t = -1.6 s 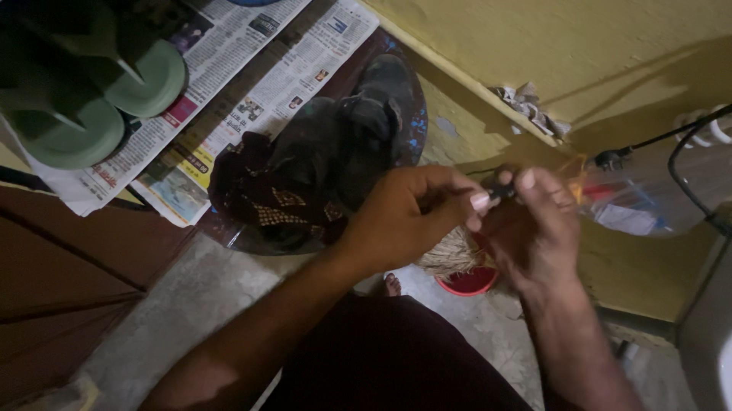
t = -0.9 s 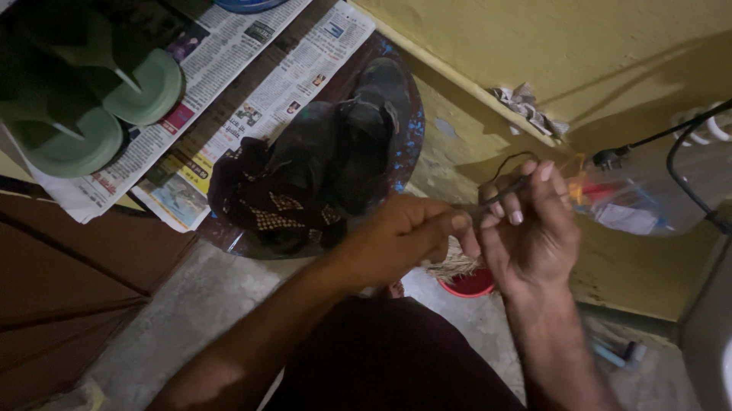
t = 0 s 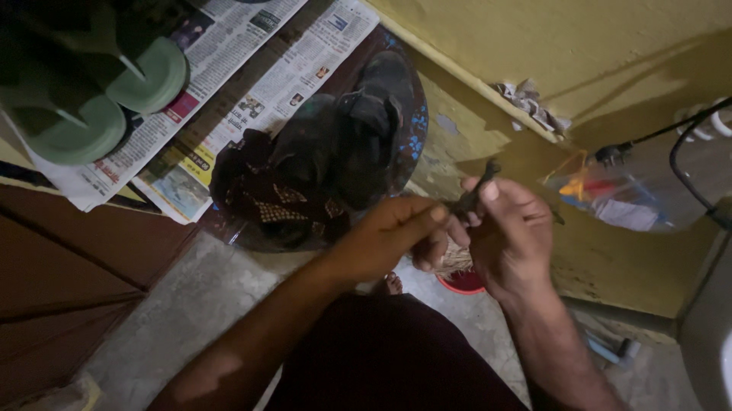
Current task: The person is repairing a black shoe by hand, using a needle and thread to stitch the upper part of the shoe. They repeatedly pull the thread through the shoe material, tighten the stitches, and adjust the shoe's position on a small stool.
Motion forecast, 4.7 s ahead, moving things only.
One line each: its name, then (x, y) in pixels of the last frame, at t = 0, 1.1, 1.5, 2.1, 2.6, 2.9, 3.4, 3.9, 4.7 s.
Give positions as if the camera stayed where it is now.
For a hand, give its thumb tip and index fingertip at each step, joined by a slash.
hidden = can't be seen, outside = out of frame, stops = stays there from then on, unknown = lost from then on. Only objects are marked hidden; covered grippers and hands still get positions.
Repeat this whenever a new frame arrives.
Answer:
black shoelace: (471, 196) (437, 219) (439, 207) (447, 208) (431, 222) (443, 235) (435, 223) (438, 217) (445, 219)
left hand: (443, 213)/(460, 242) (435, 199)/(439, 195) (419, 176)/(428, 167) (429, 202)/(428, 194) (422, 194)/(404, 209) (443, 221)/(411, 230) (424, 207)/(428, 183) (422, 225)/(436, 204) (426, 229)/(444, 208)
right hand: (494, 191)/(473, 188) (446, 220)/(440, 220) (453, 233)/(445, 211) (460, 223)/(453, 208) (445, 240)/(438, 222) (428, 248)/(439, 193) (450, 230)/(447, 209) (458, 227)/(445, 215) (463, 232)/(451, 225)

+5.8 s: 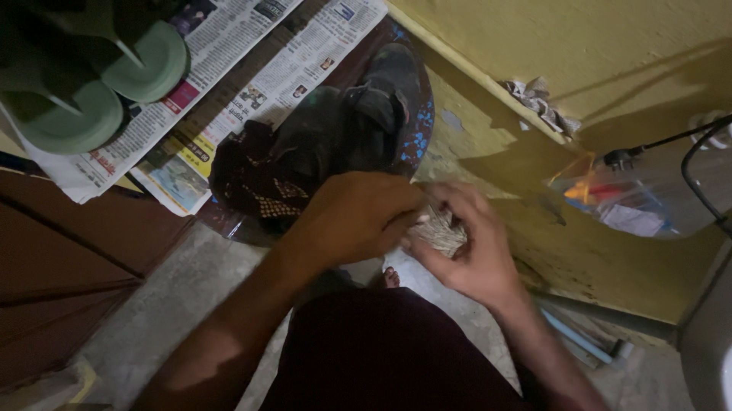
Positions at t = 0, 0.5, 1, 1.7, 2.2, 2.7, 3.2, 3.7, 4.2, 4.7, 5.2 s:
black shoelace: (419, 223) (418, 220) (417, 225) (386, 219) (371, 191) (416, 160) (449, 146) (429, 142) (410, 140) stops
black shoe: (376, 112) (376, 112) (376, 112) (376, 112) (376, 112) (376, 112) (392, 116) (389, 123) (381, 126) stops
left hand: (415, 221)/(415, 209) (412, 214)/(420, 201) (412, 204)/(398, 209) (378, 215)/(381, 204) (354, 185)/(357, 177) (402, 140)/(402, 138) (403, 120)/(394, 113) (388, 128)/(386, 119) (385, 134)/(382, 124) stops
right hand: (406, 243)/(425, 186) (411, 231)/(414, 193) (423, 217)/(422, 200) (404, 216)/(397, 210) (373, 197)/(377, 178) (422, 163)/(424, 159) (434, 134)/(434, 130) (418, 132)/(419, 129) (404, 129)/(409, 125) (402, 130)/(409, 123) (401, 136)/(408, 126)

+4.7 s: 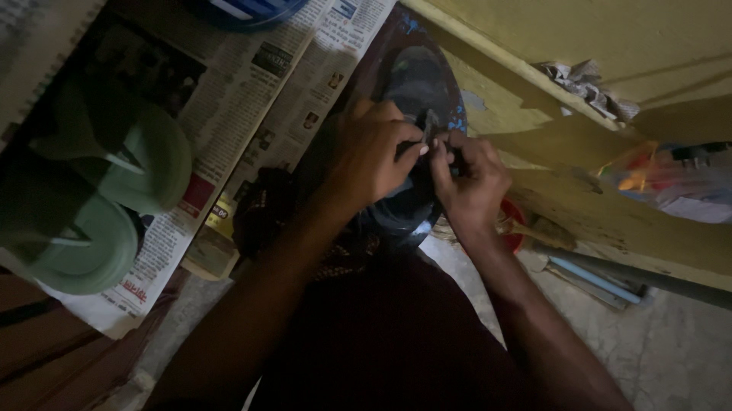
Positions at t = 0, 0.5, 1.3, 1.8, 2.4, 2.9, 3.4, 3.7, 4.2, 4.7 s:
black shoelace: (451, 158) (448, 155) (445, 150) (439, 145) (435, 140) (433, 139) (436, 141) (437, 140) (434, 139) (448, 141)
left hand: (422, 153)/(415, 138) (421, 151)/(415, 135) (423, 145)/(422, 135) (429, 146)/(426, 139) (427, 142)/(421, 131) (424, 152)/(417, 137) (428, 145)/(423, 137) (428, 143)/(425, 136) (419, 141)/(420, 132) (406, 128)/(401, 124)
right hand: (437, 145)/(446, 136) (435, 149)/(444, 138) (440, 149)/(444, 139) (440, 149)/(442, 138) (444, 148)/(447, 129) (445, 146)/(443, 133) (447, 146)/(442, 135) (447, 142)/(443, 129) (440, 155)/(452, 123) (449, 146)/(460, 116)

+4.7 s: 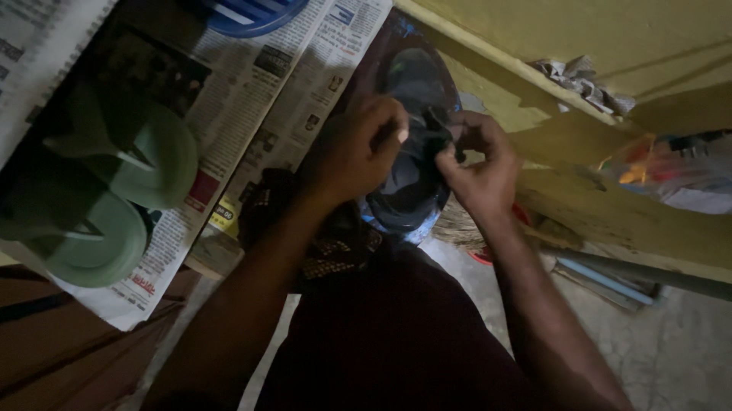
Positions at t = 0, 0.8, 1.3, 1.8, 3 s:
black shoelace: (446, 143) (446, 148) (438, 137) (430, 133) (398, 144)
left hand: (403, 130)/(398, 127) (423, 147)/(411, 108) (430, 150)/(419, 138) (410, 139)/(404, 140) (343, 85)/(345, 106)
right hand: (447, 148)/(457, 118) (435, 150)/(450, 121) (441, 144)/(451, 142) (450, 136)/(456, 139) (438, 169)/(448, 161)

